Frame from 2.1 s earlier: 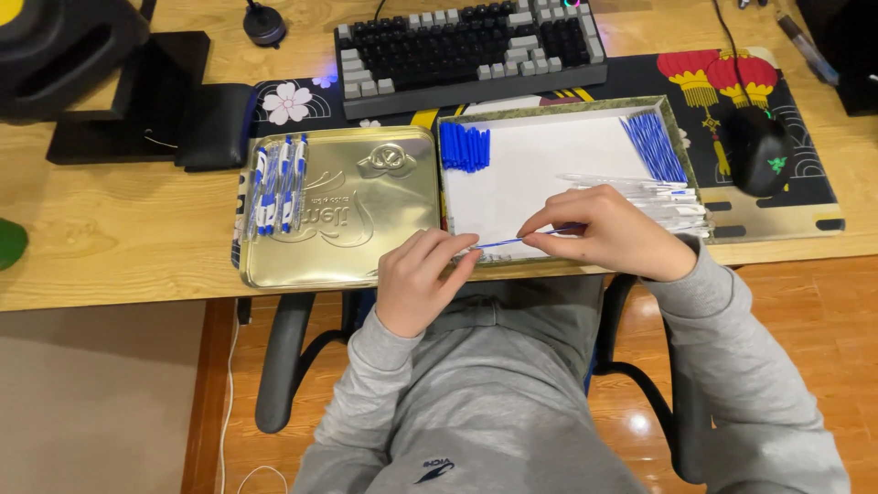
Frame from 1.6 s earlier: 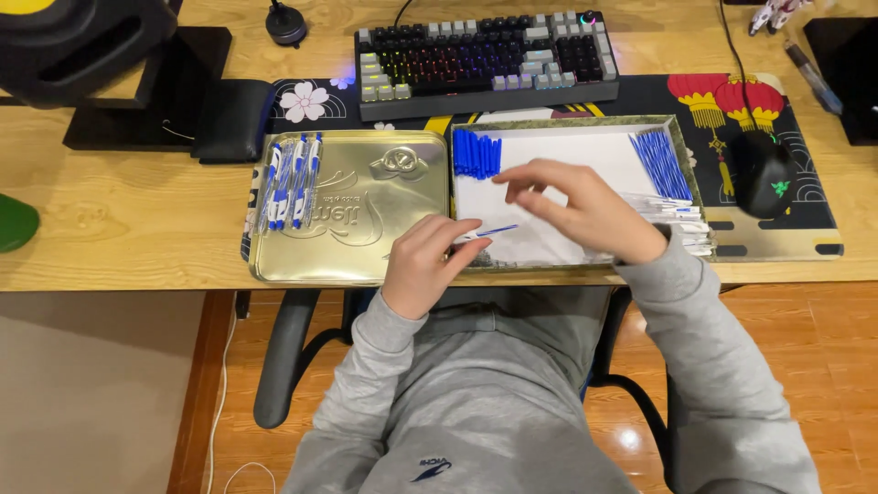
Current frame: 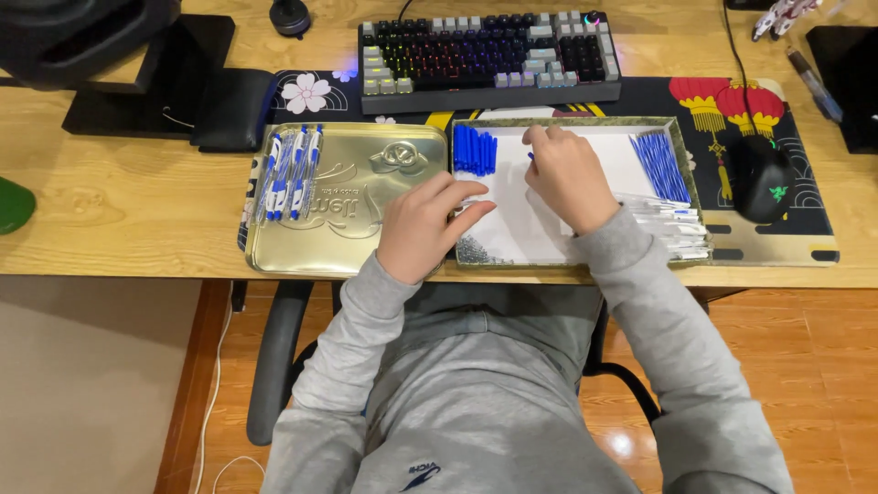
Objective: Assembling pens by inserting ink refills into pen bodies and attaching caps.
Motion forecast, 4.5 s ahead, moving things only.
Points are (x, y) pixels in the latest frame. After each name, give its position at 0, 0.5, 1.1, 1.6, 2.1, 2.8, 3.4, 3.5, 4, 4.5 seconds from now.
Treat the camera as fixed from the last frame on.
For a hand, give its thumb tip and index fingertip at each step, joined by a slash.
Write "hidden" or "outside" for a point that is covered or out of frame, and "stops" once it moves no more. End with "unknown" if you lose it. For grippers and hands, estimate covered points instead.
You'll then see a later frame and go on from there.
clear pen body with white clip: (450, 217) (477, 240) (475, 251) (473, 254) (485, 259) (489, 254) (512, 261) (514, 265) (514, 248) (524, 245)
blue pen cap: (531, 156) (554, 235) (538, 239) (533, 243) (529, 253) (526, 250) (541, 248) (544, 248) (556, 247) (567, 245)
left hand: (487, 204)/(485, 193) (518, 232)/(523, 223) (519, 251)/(526, 236) (518, 250)/(524, 236) (523, 258)/(528, 248) (519, 258)/(524, 241) (513, 263)/(515, 259) (518, 265)/(519, 260) (515, 254)/(521, 243) (521, 251)/(524, 242)
right hand: (539, 170)/(534, 148) (565, 231)/(569, 216) (560, 238)/(565, 229) (551, 243)/(548, 235) (536, 258)/(536, 252) (534, 250)/(529, 244) (527, 273)/(517, 249) (522, 276)/(515, 242) (615, 262)/(640, 176) (555, 250)/(559, 202)

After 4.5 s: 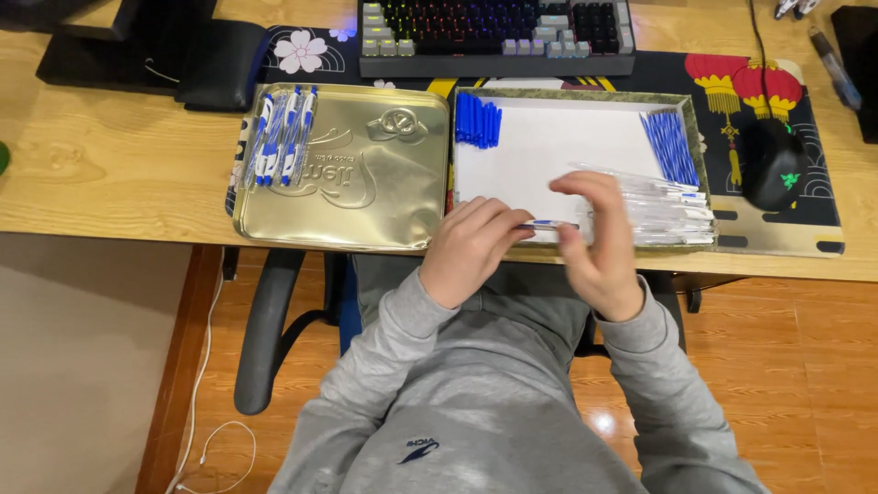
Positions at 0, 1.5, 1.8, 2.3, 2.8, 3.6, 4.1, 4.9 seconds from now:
clear pen body with white clip: (528, 224) (379, 156) (387, 162) (386, 156) (396, 176) (342, 137) (304, 135) (309, 139)
blue pen cap: (573, 226) (370, 167) hidden hidden hidden hidden hidden hidden
left hand: (525, 231)/(529, 221) (379, 166)/(373, 156) (376, 173)/(361, 170) (366, 177)/(366, 172) (383, 192)/(381, 188) (355, 172)/(344, 166) (348, 176)/(327, 161) (344, 173)/(319, 156)
right hand: (563, 230)/(569, 180) (624, 186)/(619, 162) (621, 188)/(610, 170) (620, 188)/(606, 177) (615, 192)/(599, 182) (603, 190)/(583, 180) (598, 189)/(579, 181) (614, 180)/(612, 175)

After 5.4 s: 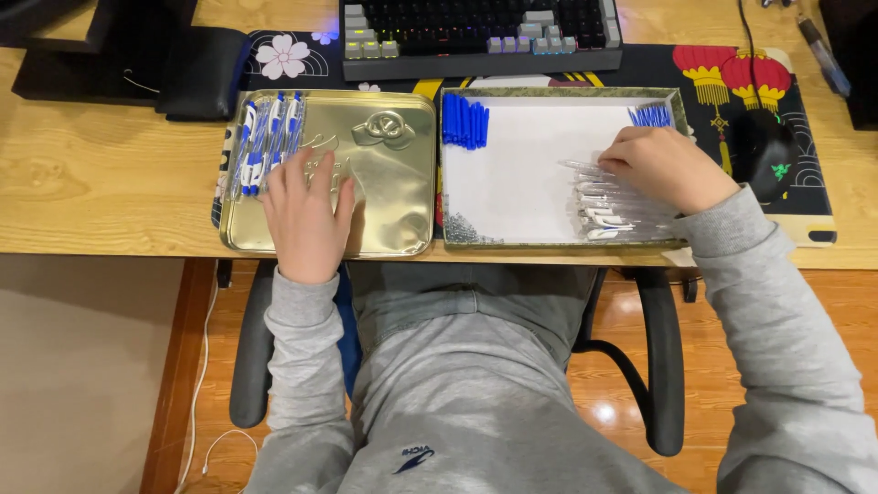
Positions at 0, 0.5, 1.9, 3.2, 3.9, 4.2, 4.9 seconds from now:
clear pen body with white clip: hidden (616, 170) (418, 233) (423, 224) (458, 240) stops
small metal spring: hidden hidden (464, 220) (490, 195) (479, 238) (480, 240) hidden
left hand: (347, 180)/(332, 156) (343, 182)/(338, 162) (403, 210)/(415, 210) (436, 226)/(436, 198) (469, 243)/(482, 223) (470, 245)/(481, 226) (466, 243)/(474, 223)
right hand: (605, 163)/(604, 167) (612, 179)/(604, 172) (465, 229)/(462, 216) (486, 196)/(488, 190) (487, 239)/(479, 237) (487, 239)/(480, 235) (612, 126)/(621, 128)

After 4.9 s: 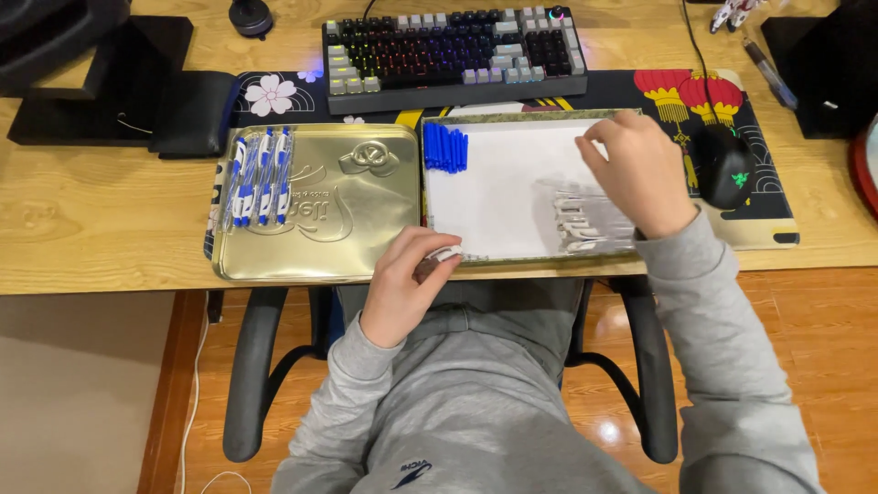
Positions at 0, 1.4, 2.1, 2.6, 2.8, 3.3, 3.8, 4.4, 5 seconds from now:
thin blue ink refill: hidden hidden (595, 125) (526, 234) (523, 241) (504, 251) hidden hidden hidden
left hand: (453, 257)/(459, 237) (451, 253)/(457, 233) (455, 256)/(460, 236) (465, 264)/(468, 256) (471, 267)/(470, 262) (462, 256)/(463, 250) (461, 256)/(462, 243) (465, 261)/(468, 248) (463, 262)/(466, 250)
right hand: (581, 143)/(590, 144) (618, 166)/(633, 165) (604, 140)/(611, 133) (534, 234)/(525, 231) (531, 240)/(523, 238) (520, 249)/(512, 247) (476, 181)/(465, 146) (476, 184)/(466, 158) (489, 178)/(484, 164)

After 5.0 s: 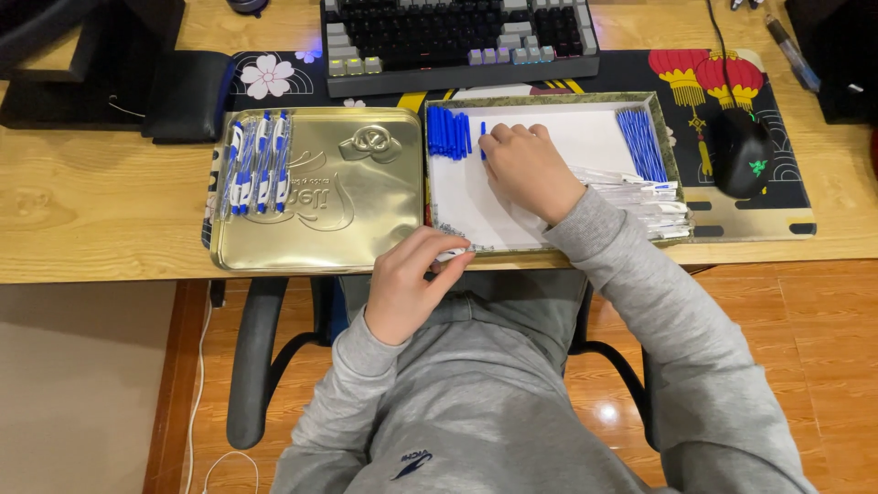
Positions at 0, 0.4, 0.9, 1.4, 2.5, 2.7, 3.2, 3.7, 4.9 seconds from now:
clear pen body with white clip: (446, 255) (441, 255) (435, 255) (444, 268) (450, 284) (448, 284) (449, 284) (463, 277) (482, 276)
blue pen cap: (483, 140) (495, 143) (512, 146) (522, 252) (515, 277) (502, 270) (500, 275) (498, 280) hidden
left hand: (466, 254)/(470, 243) (463, 253)/(465, 240) (458, 254)/(460, 240) (465, 262)/(480, 252) (481, 284)/(487, 269) (481, 281)/(486, 269) (482, 282)/(486, 269) (473, 281)/(477, 267) (497, 277)/(495, 256)
right hand: (494, 165)/(488, 150) (507, 159)/(506, 154) (518, 154)/(512, 132) (518, 254)/(502, 244) (498, 281)/(484, 279) (506, 280)/(491, 261) (493, 281)/(484, 282) (508, 277)/(496, 271) (462, 321)/(457, 237)

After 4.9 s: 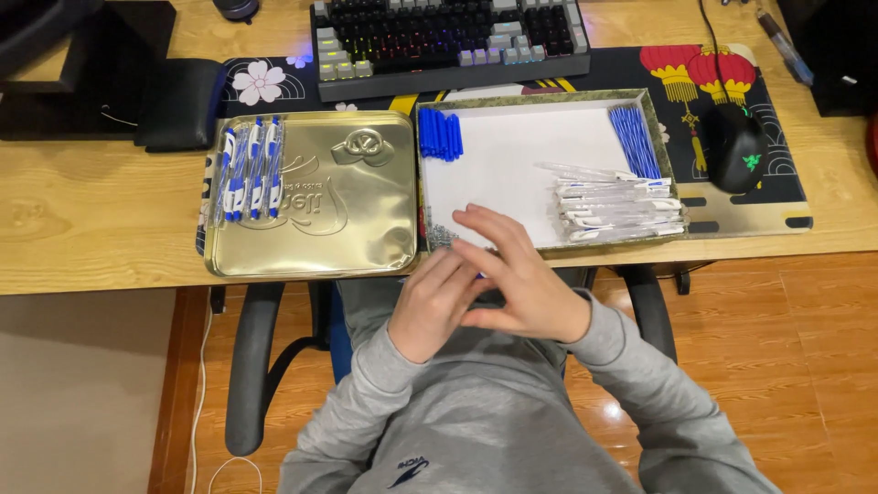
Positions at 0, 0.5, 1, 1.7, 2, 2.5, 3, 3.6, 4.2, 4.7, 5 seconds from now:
clear pen body with white clip: (477, 277) (462, 260) (446, 244) (356, 166) (359, 174) (322, 158) (293, 145) (287, 143) (288, 152) stops
blue pen cap: hidden hidden (473, 232) (374, 138) (381, 153) (333, 132) (298, 123) (292, 116) stops
left hand: (492, 278)/(489, 257) (495, 279)/(493, 262) (449, 251)/(452, 215) (348, 187)/(353, 167) (353, 190)/(360, 179) (336, 179)/(328, 168) (310, 171)/(297, 162) (309, 163)/(291, 157) (310, 166)/(279, 141) (307, 197)/(297, 178) (319, 199)/(315, 184)
right hand: (457, 323)/(450, 238) (468, 343)/(449, 256) (548, 283)/(553, 192) (581, 241)/(577, 195) (574, 244)/(560, 216) (570, 242)/(557, 211) (593, 193)/(584, 159) (591, 166)/(586, 145) (581, 185)/(580, 185) (597, 161)/(595, 156) (593, 170)/(594, 163)

